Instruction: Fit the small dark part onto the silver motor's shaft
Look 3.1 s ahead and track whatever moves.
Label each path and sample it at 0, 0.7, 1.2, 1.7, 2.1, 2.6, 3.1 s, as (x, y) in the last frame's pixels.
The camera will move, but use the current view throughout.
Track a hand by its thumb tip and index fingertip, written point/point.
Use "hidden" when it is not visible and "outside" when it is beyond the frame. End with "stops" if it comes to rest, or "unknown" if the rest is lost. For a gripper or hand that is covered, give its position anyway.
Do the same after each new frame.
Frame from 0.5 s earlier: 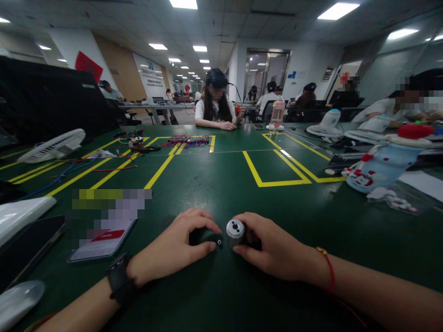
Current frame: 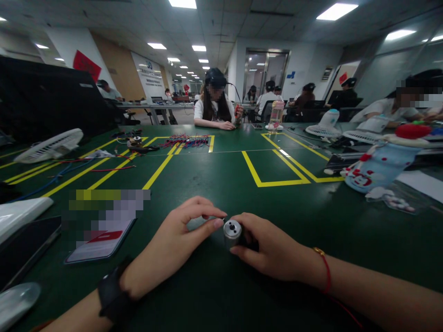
small dark metal ring part: (225, 219) (233, 226) (233, 226) (233, 226) (233, 226) (232, 223) (215, 235)
left hand: (219, 221)/(228, 220) (217, 218)/(227, 216) (202, 205)/(207, 201) (203, 210)/(207, 206) (219, 223)/(226, 219) (230, 221)/(235, 225) (214, 234)/(218, 238)

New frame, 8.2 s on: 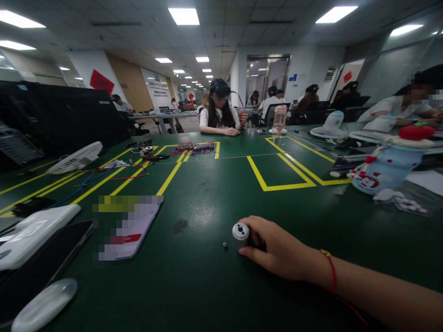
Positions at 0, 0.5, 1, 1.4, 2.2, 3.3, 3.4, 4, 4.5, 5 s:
small dark metal ring part: (225, 245) (225, 245) (225, 245) (225, 245) (240, 226) (239, 228) (239, 228) (239, 228) (236, 224) (222, 240)

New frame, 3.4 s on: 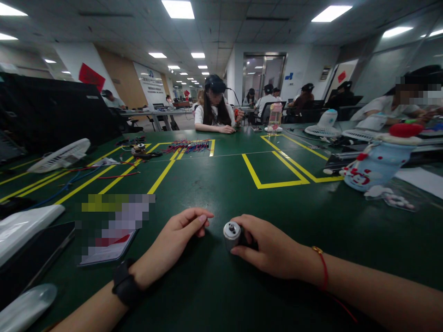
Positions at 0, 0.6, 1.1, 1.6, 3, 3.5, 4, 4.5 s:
small dark metal ring part: (232, 227) (232, 227) (229, 223) (215, 239) (214, 242) (230, 223) (231, 228) (231, 228)
left hand: (207, 217)/(213, 217) (224, 222)/(231, 222) (225, 218)/(230, 224) (213, 238)/(221, 237) (213, 240)/(213, 239) (224, 223)/(235, 220) (220, 222)/(231, 219) (205, 212)/(203, 222)

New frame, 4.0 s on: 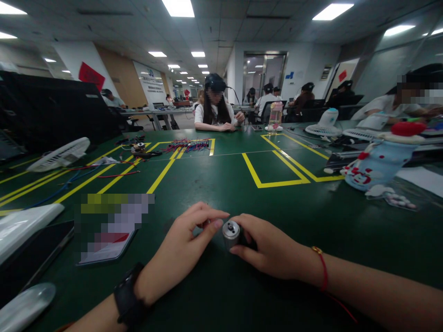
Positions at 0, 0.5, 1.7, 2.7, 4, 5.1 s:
small dark metal ring part: (230, 227) (230, 227) (231, 226) (216, 229) (214, 245) (214, 245)
left hand: (219, 221)/(230, 218) (204, 212)/(203, 221) (226, 224)/(238, 220) (214, 226)/(219, 229) (199, 212)/(195, 221) (209, 249)/(217, 241)

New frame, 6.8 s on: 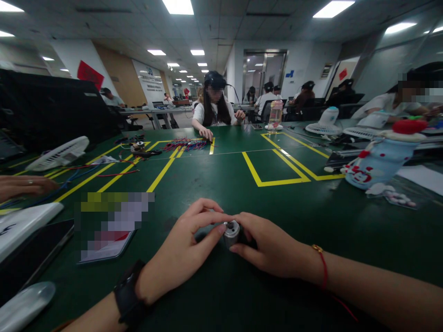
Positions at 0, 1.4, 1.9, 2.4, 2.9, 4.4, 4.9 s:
small dark metal ring part: (229, 224) (233, 226) (233, 226) (234, 223) (216, 227) (216, 241) (216, 241)
left hand: (224, 226)/(237, 219) (206, 216)/(213, 215) (219, 218)/(225, 215) (233, 222)/(236, 223) (214, 228)/(221, 228) (194, 208)/(201, 207) (199, 216)/(206, 219)

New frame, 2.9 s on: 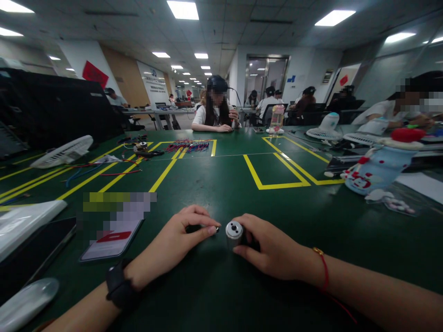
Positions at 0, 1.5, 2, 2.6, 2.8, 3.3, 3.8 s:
small dark metal ring part: (218, 228) (217, 242) (217, 242) (217, 242) (219, 241) (230, 221) (232, 224)
left hand: (216, 229)/(223, 229) (196, 209)/(203, 208) (201, 217)/(208, 220) (216, 251)/(219, 237) (219, 243)/(220, 241) (223, 221)/(235, 217) (228, 224)/(242, 218)

